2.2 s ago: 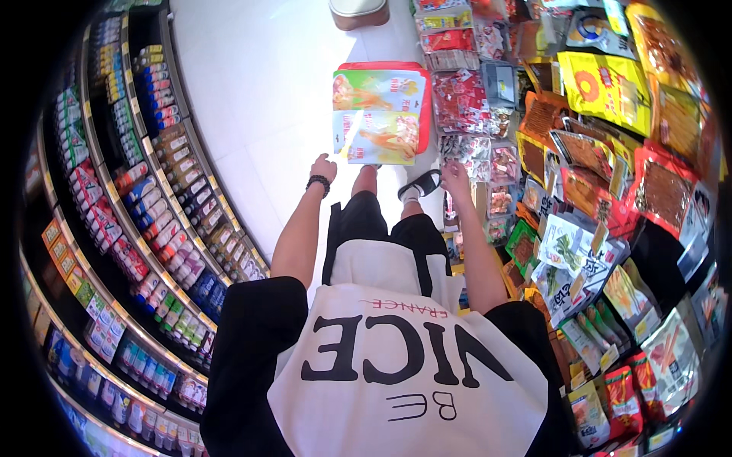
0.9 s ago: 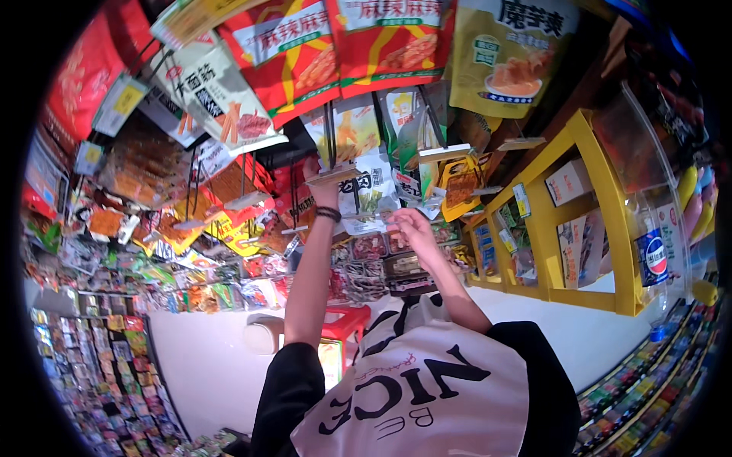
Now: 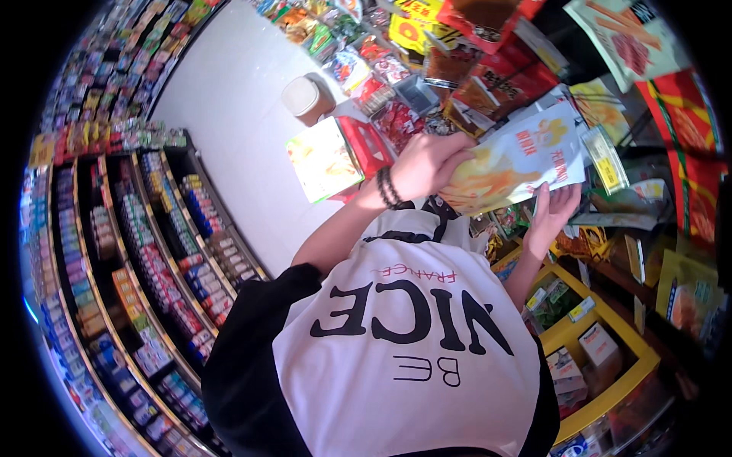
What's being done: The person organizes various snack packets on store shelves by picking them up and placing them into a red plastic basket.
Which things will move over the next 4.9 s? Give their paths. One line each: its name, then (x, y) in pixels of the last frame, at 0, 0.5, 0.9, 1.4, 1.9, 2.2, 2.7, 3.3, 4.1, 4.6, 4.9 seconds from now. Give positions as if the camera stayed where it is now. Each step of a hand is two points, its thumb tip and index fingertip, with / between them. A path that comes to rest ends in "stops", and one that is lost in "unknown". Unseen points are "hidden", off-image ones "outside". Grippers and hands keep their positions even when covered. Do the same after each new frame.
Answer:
yellow and pale blue chicken feet snack packet: (515, 162) (389, 152) (345, 155) (299, 164) (310, 176) (321, 160) (321, 146) stops
yellow and pale blue chicken feet snack packet: (600, 109) (600, 109) (600, 109) (600, 109) (600, 109) (600, 109) (600, 109) (600, 109) (616, 125) (596, 144) (474, 171)
left hand: (466, 154)/(467, 150) (358, 162)/(361, 160) (321, 176)/(323, 166) (276, 168)/(279, 162) (291, 191)/(294, 190) (302, 175)/(304, 175) (300, 176)/(298, 172) (334, 201)/(337, 199) (586, 108)/(589, 87) (583, 116)/(580, 111) (460, 169)/(463, 165)
right hand: (547, 186)/(573, 176) (433, 166)/(430, 153) (387, 159)/(385, 153) (319, 149)/(321, 151) (342, 159)/(344, 160) (347, 150)/(350, 145) (359, 146)/(368, 136) (415, 206)/(415, 205) (516, 203)/(513, 195) (556, 219)/(554, 209) (522, 192)/(518, 174)

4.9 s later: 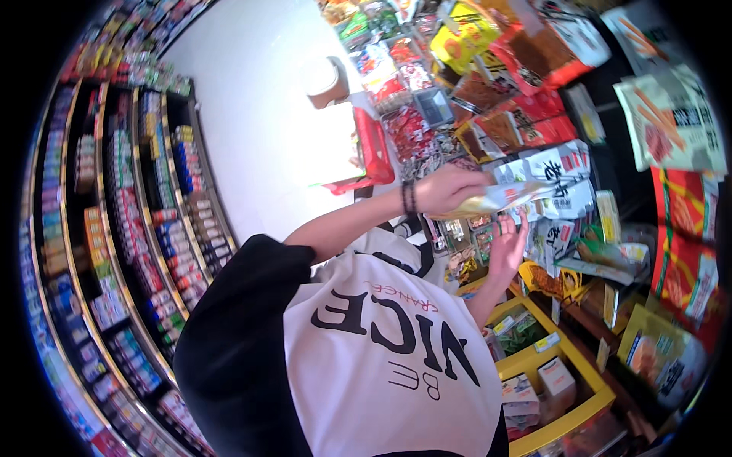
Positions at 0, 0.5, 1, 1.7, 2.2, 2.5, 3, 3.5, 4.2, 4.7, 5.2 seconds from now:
yellow and pale blue chicken feet snack packet: (498, 200) (345, 204) (329, 165) (332, 158) (335, 164) (337, 161) (336, 152) stops
green and pale blue chicken feet snack packet: hidden hidden hidden hidden hidden hidden (599, 262) (599, 262) (599, 273) (603, 261) (575, 303)
left hand: (482, 193)/(484, 190) (333, 190)/(342, 188) (309, 183)/(312, 177) (313, 177)/(305, 172) (318, 182)/(310, 180) (318, 178)/(312, 175) (368, 184)/(381, 180) outside (493, 446)/(509, 449) (569, 270)/(570, 255) (535, 298)/(529, 290)
right hand: (522, 227)/(521, 210) (378, 195)/(377, 193) (353, 158)/(354, 155) (362, 150)/(367, 144) (387, 198)/(390, 198) (391, 213)/(392, 213) (402, 209)/(401, 209) (460, 224)/(460, 220) (597, 278)/(597, 272) (599, 270)/(599, 266) (562, 311)/(566, 302)

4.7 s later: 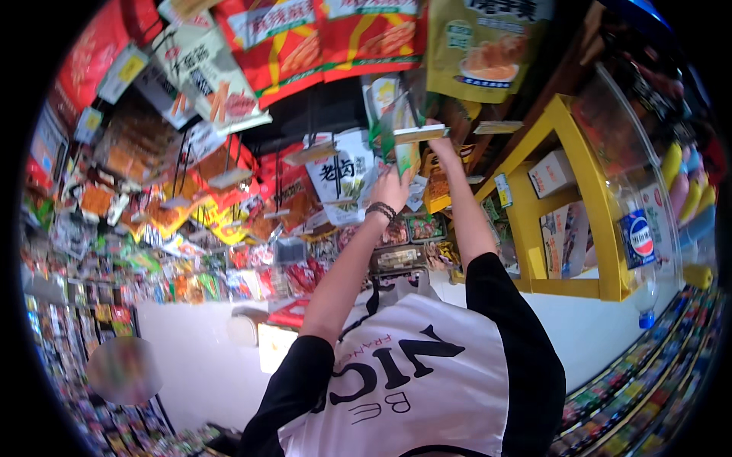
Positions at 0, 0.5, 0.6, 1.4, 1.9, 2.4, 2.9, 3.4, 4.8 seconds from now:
green and pale blue chicken feet snack packet: (399, 131) (419, 180) (418, 206) (279, 326) (264, 359) (262, 360) (273, 355) stops
left hand: (408, 173)/(396, 169) (417, 226)/(412, 229) (415, 249)/(406, 255) (278, 342)/(270, 331) (285, 381)/(284, 377) (272, 378)/(270, 376) (285, 371)/(283, 371) (306, 382)/(300, 383) (384, 161)/(383, 157)
right hand: (425, 127)/(424, 123) (453, 180)/(447, 173) (461, 202)/(455, 193) (296, 294)/(289, 288) (283, 328)/(282, 327) (274, 332)/(275, 331) (289, 332)/(291, 328) (324, 327)/(324, 324) (425, 164)/(425, 159)

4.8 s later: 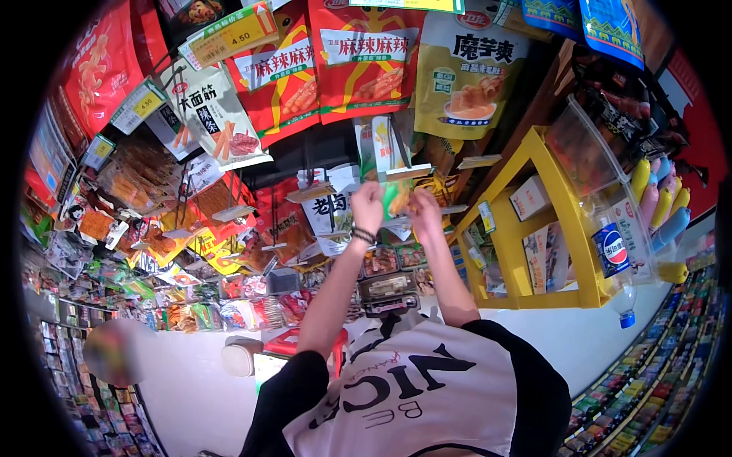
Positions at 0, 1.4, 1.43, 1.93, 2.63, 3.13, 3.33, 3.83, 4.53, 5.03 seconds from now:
green and pale blue chicken feet snack packet: (389, 171) (290, 408) (292, 407) (295, 390) (291, 385) stops
green and pale blue chicken feet snack packet: hidden hidden hidden hidden hidden hidden hidden (376, 142) (382, 149) (398, 228)
left hand: (376, 192)/(375, 188) (295, 423)/(288, 417) (297, 423)/(290, 418) (303, 409)/(297, 407) (301, 403)/(299, 405) (339, 404)/(339, 404) (340, 395)/(341, 392) (342, 342)/(347, 335) (361, 192)/(353, 169) (354, 265)/(350, 247)
right hand: (415, 194)/(414, 189) (287, 370)/(290, 373) (289, 371)/(291, 373) (297, 370)/(295, 363) (303, 362)/(300, 350) (338, 344)/(340, 342) (352, 338)/(351, 336) (359, 302)/(354, 300) (405, 160)/(405, 159) (420, 258)/(416, 240)

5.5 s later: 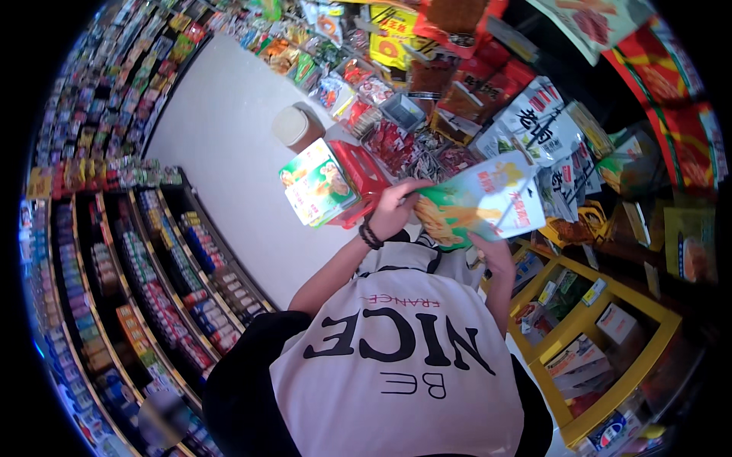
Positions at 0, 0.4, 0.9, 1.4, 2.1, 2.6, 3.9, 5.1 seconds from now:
green and pale blue chicken feet snack packet: (478, 203) (378, 174) (301, 190) (299, 177) (310, 176) (305, 169) stops
green and pale blue chicken feet snack packet: hidden hidden hidden hidden hidden hidden (628, 168) (434, 166)
left hand: (417, 198)/(428, 186) (349, 207)/(347, 201) (278, 194)/(277, 185) (292, 207)/(289, 203) (303, 205)/(300, 203) (315, 213)/(313, 207) (553, 174)/(560, 172) (403, 184)/(404, 168)
right hand: (469, 237)/(472, 219) (403, 194)/(401, 183) (332, 175)/(330, 171) (329, 168)/(327, 156) (338, 170)/(341, 154) (374, 182)/(374, 179) (649, 215)/(651, 204) (464, 196)/(467, 187)

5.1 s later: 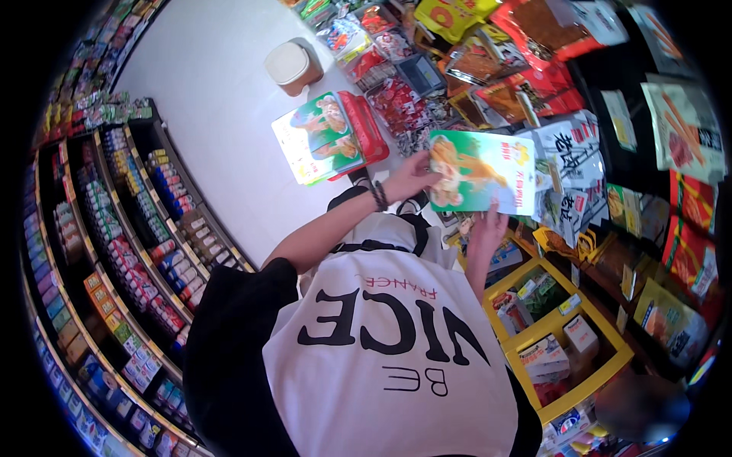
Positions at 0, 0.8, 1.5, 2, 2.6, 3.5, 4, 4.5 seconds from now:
green and pale blue chicken feet snack packet: (482, 173) (321, 156) stops
green and pale blue chicken feet snack packet: (627, 208) (627, 208) (627, 208) (627, 208) (627, 208) (614, 226) (583, 242) (420, 146)
left hand: (439, 176)/(440, 157) (301, 170)/(295, 161) (309, 175)/(303, 172) (298, 180)/(289, 173) (444, 196)/(449, 191) (563, 228)/(573, 206) (548, 215)/(550, 202) (375, 156)/(371, 145)
right hand: (495, 205)/(498, 194) (358, 156)/(358, 152) (356, 151)/(360, 138) (391, 168)/(393, 162) (592, 222)/(595, 219) (597, 250)/(601, 245) (560, 257)/(569, 253) (458, 178)/(468, 164)

